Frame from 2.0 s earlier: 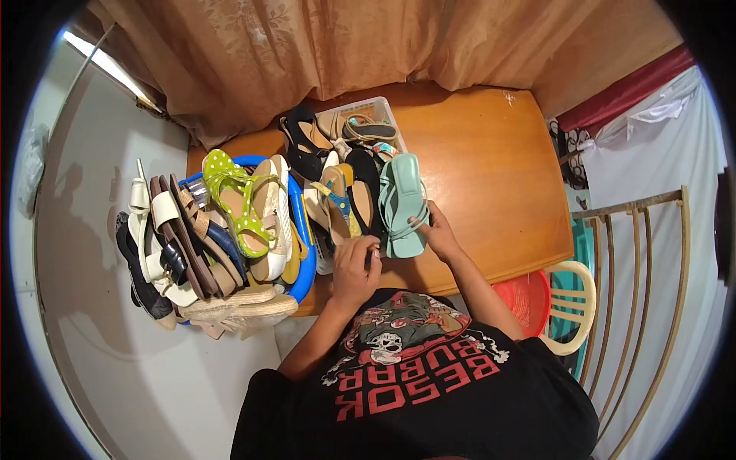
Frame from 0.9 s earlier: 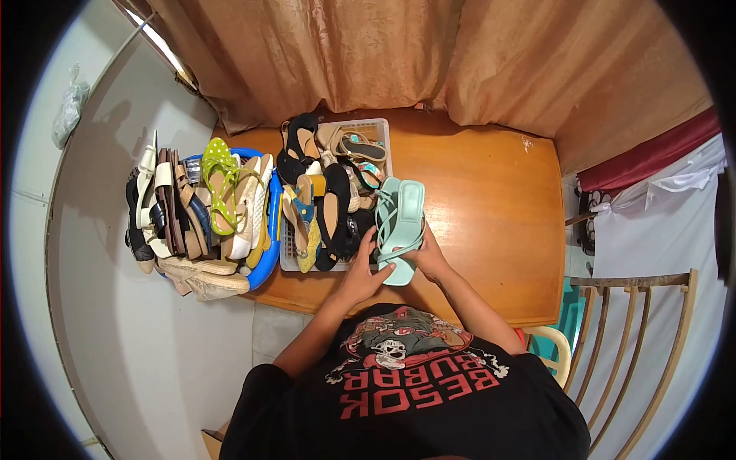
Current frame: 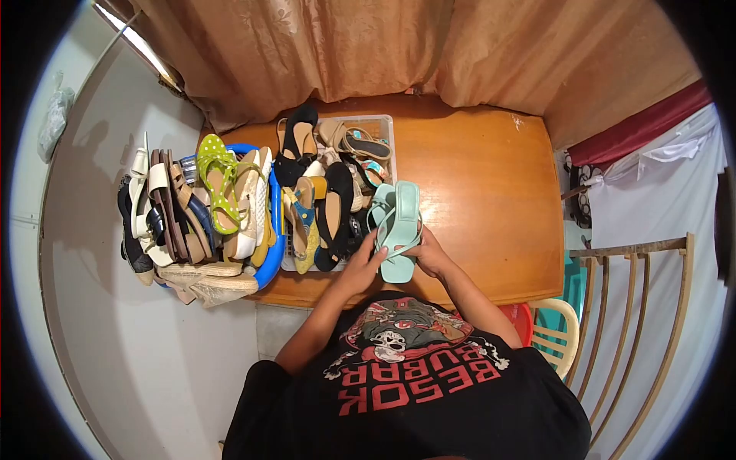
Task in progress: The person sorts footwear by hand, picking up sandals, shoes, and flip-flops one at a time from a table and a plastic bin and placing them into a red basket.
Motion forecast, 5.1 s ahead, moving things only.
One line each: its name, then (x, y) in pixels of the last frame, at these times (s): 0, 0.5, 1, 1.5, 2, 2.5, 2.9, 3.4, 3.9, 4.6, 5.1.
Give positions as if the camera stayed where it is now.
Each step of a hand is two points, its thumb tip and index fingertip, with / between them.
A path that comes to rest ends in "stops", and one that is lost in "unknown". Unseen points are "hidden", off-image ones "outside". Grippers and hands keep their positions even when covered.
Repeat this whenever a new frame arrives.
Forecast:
mint green strappy sandal: (401, 230) (425, 222) (465, 190) (443, 182) (439, 175) (435, 172) (438, 177) stops
mint green strappy sandal: (381, 214) (394, 226) (425, 187) (420, 168) (411, 163) (407, 165) (409, 167) (406, 177) stops
black slingback flat: (335, 215) (335, 215) (335, 215) (335, 215) (335, 215) (335, 215) (335, 215) (335, 215) (335, 215) (333, 208) (347, 199)
left hand: (384, 251)/(379, 230) (391, 248)/(389, 234) (423, 219)/(427, 206) (421, 195)/(421, 181) (411, 184)/(409, 170) (425, 190)/(407, 171) (426, 208)/(418, 180) (388, 266)/(389, 271) (329, 271)/(330, 269) (312, 257)/(294, 225) (319, 266)/(314, 225)
right hand: (399, 254)/(398, 220) (423, 233)/(424, 207) (466, 200)/(461, 179) (446, 196)/(440, 177) (445, 188)/(440, 172) (445, 181)/(441, 166) (444, 191)/(453, 175) (448, 255)/(445, 250) (391, 241)/(387, 240) (328, 253)/(345, 237) (373, 240)/(381, 223)

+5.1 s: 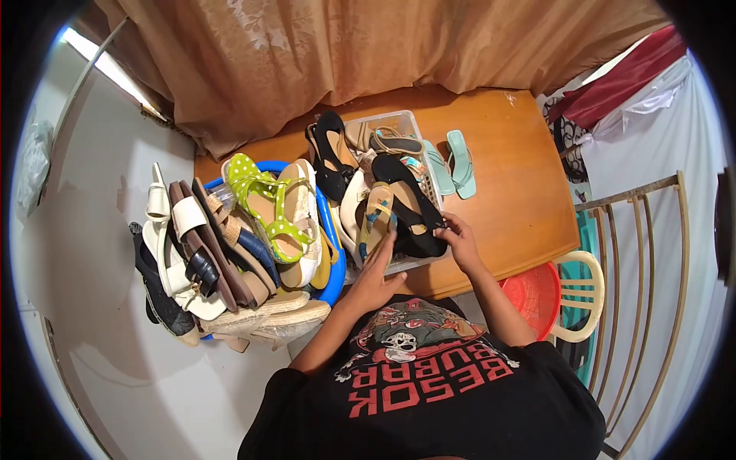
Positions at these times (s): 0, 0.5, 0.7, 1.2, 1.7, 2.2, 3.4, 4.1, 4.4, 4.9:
black slingback flat: (406, 198) (409, 206) (416, 204) (421, 201) (436, 195) (404, 218) (478, 215) (478, 194) (493, 175) (504, 174)
black slingback flat: hidden hidden hidden (410, 220) (422, 203) (384, 224) (442, 225) (458, 204) (470, 178) (496, 175)
yellow and blue heeled shoe: (376, 220) (379, 231) (388, 232) (389, 248) (377, 230) (380, 245) stops
left hand: (400, 270)/(385, 230) (400, 266)/(375, 228) (416, 261)/(370, 231) (417, 253)/(383, 242) (402, 251)/(375, 230) (410, 243)/(406, 231) (453, 222)/(450, 217) (476, 201)/(466, 191) (484, 183)/(470, 179) (505, 186)/(490, 176)
right hand: (438, 232)/(438, 214) (428, 234)/(427, 228) (433, 245)/(433, 222) (442, 236)/(439, 217) (456, 236)/(450, 211) (458, 255)/(440, 211) (493, 233)/(487, 221) (510, 215)/(503, 186) (497, 196)/(491, 184) (506, 189)/(503, 185)

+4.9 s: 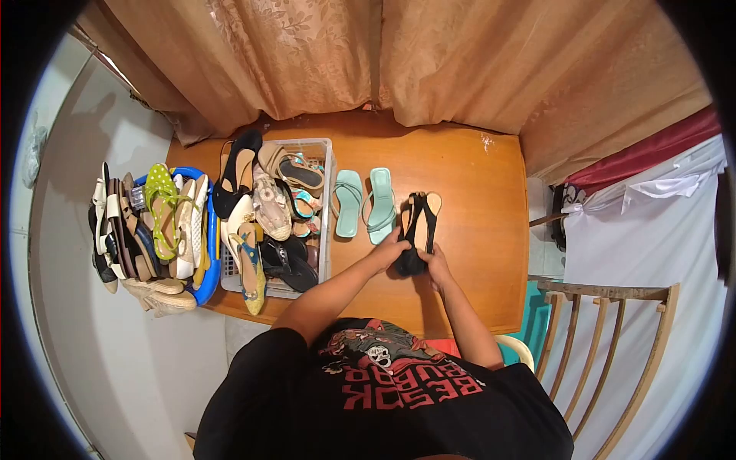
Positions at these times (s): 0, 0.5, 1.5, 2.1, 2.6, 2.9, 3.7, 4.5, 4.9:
black slingback flat: (424, 230) (409, 206) (416, 212) stops
black slingback flat: (408, 230) (396, 210) stops
black flip-flop: (289, 262) (289, 262) (289, 262) (289, 262) (282, 262) (292, 270) (326, 276) (365, 293) (390, 276)
black flip-flop: hidden hidden hidden hidden hidden (257, 253) (287, 251) (301, 266) (308, 247)
yellow and blue heeled shoe: (251, 267) (251, 267) (251, 267) (248, 256) (251, 248) (251, 250) (252, 266) stops
left hand: (411, 245)/(406, 229) (409, 230)/(386, 203) (339, 311)/(341, 316) (249, 272)/(248, 257) (257, 303)/(260, 272) (262, 303)/(267, 275) (302, 285)/(304, 283) (307, 282)/(302, 269) (311, 264)/(305, 245)
right hand: (419, 249)/(420, 243) (412, 222)/(412, 213) (422, 254)/(431, 244) (284, 272)/(287, 245) (283, 274)/(283, 255) (293, 279)/(297, 260) (347, 293)/(355, 277) (396, 297)/(391, 278) (418, 303)/(425, 275)

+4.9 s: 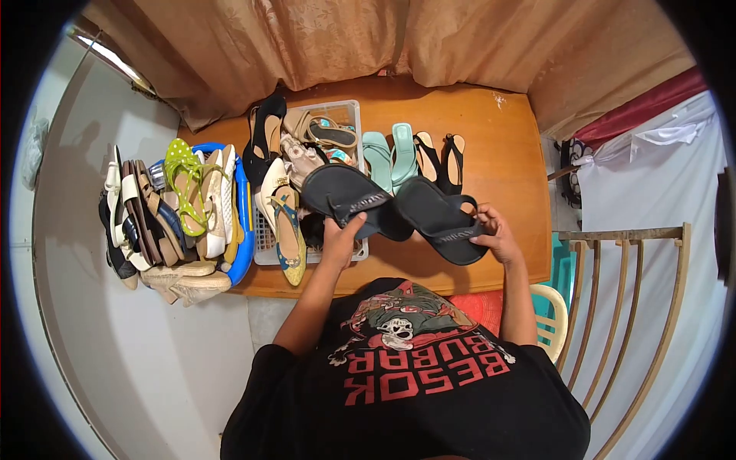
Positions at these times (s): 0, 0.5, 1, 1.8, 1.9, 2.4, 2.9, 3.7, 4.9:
black flip-flop: (442, 220) (389, 224) (446, 239) (478, 180) (473, 176) (488, 176) (481, 170) stops
black flip-flop: (353, 201) (359, 190) (422, 220) (458, 169) stops
yellow and blue heeled shoe: (289, 235) (289, 235) (289, 235) (289, 235) (289, 235) (289, 235) (289, 235) (289, 235) (309, 223)
left hand: (363, 214)/(353, 198) (380, 224)/(374, 206) (434, 246)/(424, 228) (464, 191)/(450, 173) (466, 191)/(453, 174) (461, 200)/(459, 179) (425, 209)/(425, 195) (360, 256)/(360, 235) (288, 243)/(276, 213)
right hand: (473, 242)/(476, 214) (392, 257)/(400, 220) (444, 255)/(447, 240) (475, 187)/(481, 178) (471, 184)/(476, 176) (489, 183)/(488, 182) (484, 176)/(495, 176) (429, 244)/(427, 243) (322, 232)/(317, 226)

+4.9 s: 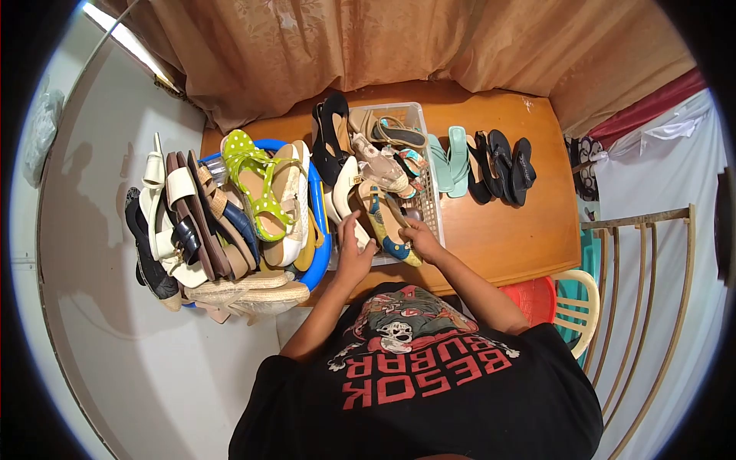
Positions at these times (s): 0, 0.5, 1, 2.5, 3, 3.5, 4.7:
yellow and blue heeled shoe: (388, 223) (387, 194) (383, 220) (420, 209) stops
cream pointed pump: (348, 200) (353, 203) (354, 199) (350, 202) (370, 222) (365, 215) (548, 224)
cream pointed pump: (332, 208) (335, 213) (335, 203) (335, 208) (356, 229) (350, 225) (491, 222)
left hand: (373, 244)/(360, 213) (367, 227)/(332, 200) (370, 236)/(350, 204) (380, 225)/(327, 209) (373, 243)/(374, 227) (370, 249)/(352, 214) (492, 242)/(480, 210)
right hand: (401, 231)/(393, 225) (409, 210)/(404, 191) (406, 237)/(403, 211) (333, 157)/(344, 144) (342, 162)/(350, 158) (378, 184)/(387, 159) (541, 231)/(534, 226)

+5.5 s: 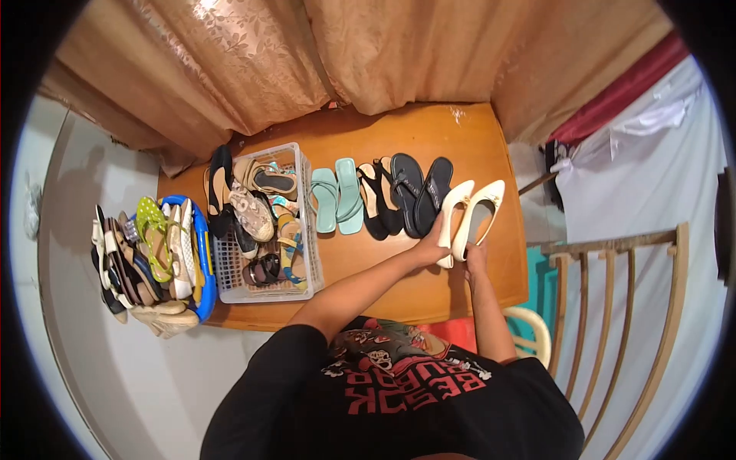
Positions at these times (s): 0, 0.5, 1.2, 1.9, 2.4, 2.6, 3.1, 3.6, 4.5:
cream pointed pump: (478, 219) (487, 203) (480, 204) stops
cream pointed pump: (452, 221) (464, 196) (458, 207) stops
black slingback heel: (220, 184) (220, 184) (220, 184) (220, 184) (218, 187) (216, 194) (212, 222) (304, 248) (364, 293)
black slingback heel: (212, 204) (212, 204) (212, 204) (212, 204) (210, 199) (215, 203) (211, 231) (252, 274) (336, 263)
left hand: (451, 249)/(443, 208) (472, 237)/(448, 202) (323, 285)/(327, 254) (217, 235)/(233, 230) (223, 231)/(232, 223) (233, 242)/(235, 236) (238, 268)/(234, 252) (244, 297)/(250, 280) (342, 256)/(339, 245)
right hand: (464, 241)/(472, 226) (474, 219)/(476, 209) (459, 225)/(476, 215) (218, 233)/(234, 230) (214, 221)/(231, 221) (203, 224)/(221, 226) (209, 244)/(220, 214) (317, 247)/(324, 239) (376, 287)/(364, 280)

